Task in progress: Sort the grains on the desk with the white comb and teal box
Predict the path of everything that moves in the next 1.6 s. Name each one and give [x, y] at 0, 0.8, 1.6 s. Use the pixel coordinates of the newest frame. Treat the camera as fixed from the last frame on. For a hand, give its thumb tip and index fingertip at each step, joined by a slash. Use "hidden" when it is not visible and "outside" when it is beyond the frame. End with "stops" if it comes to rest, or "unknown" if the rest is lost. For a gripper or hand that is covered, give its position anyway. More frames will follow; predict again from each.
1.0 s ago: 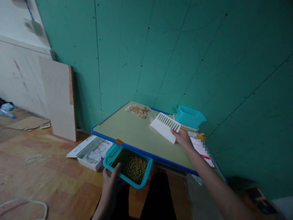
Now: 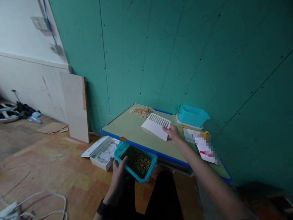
white slotted comb: [156, 126] hidden [147, 125]
white rice grains: [147, 131] [146, 131] [141, 133]

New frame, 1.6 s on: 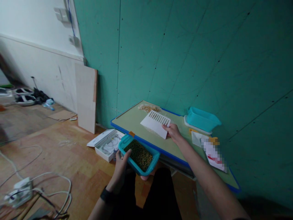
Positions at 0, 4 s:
teal box with beans: [139, 155] [182, 109]
white rice grains: [149, 130] [170, 122]
left hand: [131, 148]/[124, 147] [180, 103]/[174, 104]

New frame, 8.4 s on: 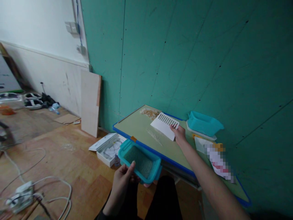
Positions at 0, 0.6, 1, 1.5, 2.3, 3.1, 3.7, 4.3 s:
white slotted comb: [165, 126] [157, 129] [180, 143] [169, 136] [153, 127] [176, 145] [160, 141] [178, 143]
white rice grains: [155, 136] [153, 138] [152, 137] [152, 137] [152, 139] [150, 136] [148, 147] [148, 136]
left hand: [135, 162]/[132, 173] [137, 158]/[132, 169] [135, 161]/[132, 172] [136, 160]/[131, 170] [136, 157]/[131, 167] [137, 159]/[133, 169] [136, 157]/[132, 167] [134, 156]/[131, 165]
right hand: [169, 125]/[171, 126] [163, 128]/[165, 128] [186, 142]/[188, 140] unknown

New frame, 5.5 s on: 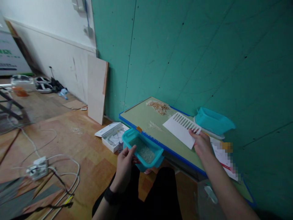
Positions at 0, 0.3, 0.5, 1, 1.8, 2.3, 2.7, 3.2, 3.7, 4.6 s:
white slotted comb: [182, 129] [177, 131] [167, 128] [153, 126] [156, 126] [169, 119] [154, 119] [151, 124] [154, 125] [193, 130]
white rice grains: [156, 126] [156, 126] [154, 130] [145, 134] [178, 122] [178, 122] [149, 127] [146, 134] [178, 120] [178, 120]
right hand: [187, 130]/[190, 129] [182, 132]/[185, 132] [173, 127]/[175, 128] [159, 125]/[162, 126] [161, 126]/[165, 126] [174, 119]/[176, 119] [158, 119]/[162, 119] [156, 124]/[160, 124] [160, 124]/[163, 125] [200, 131]/[199, 133]

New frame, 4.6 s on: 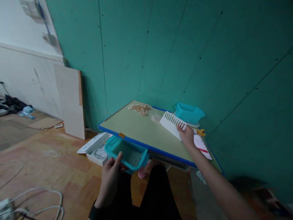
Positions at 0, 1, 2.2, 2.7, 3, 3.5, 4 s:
white slotted comb: [173, 125] [160, 116] [152, 119] [148, 120] [145, 121] [151, 121] [173, 138]
white rice grains: [156, 118] [154, 121] [147, 126] [144, 129] [141, 131] stops
right hand: [177, 125]/[178, 127] [164, 116]/[165, 116] [156, 118]/[157, 119] [153, 120]/[153, 121] [150, 122]/[151, 122] [156, 119]/[157, 119] [179, 140]/[180, 139]

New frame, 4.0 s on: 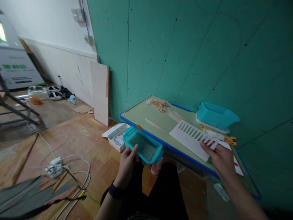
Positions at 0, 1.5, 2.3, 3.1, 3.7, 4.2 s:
white slotted comb: [193, 139] [155, 118] [154, 121] [169, 131] [163, 129] [175, 131]
white rice grains: [156, 125] [150, 128] [149, 130] [150, 121] [150, 136] [148, 122]
right hand: [201, 143]/[201, 141] [160, 118]/[162, 121] [159, 120]/[162, 122] [175, 131]/[177, 132] [168, 130]/[171, 129] [181, 131]/[185, 130]

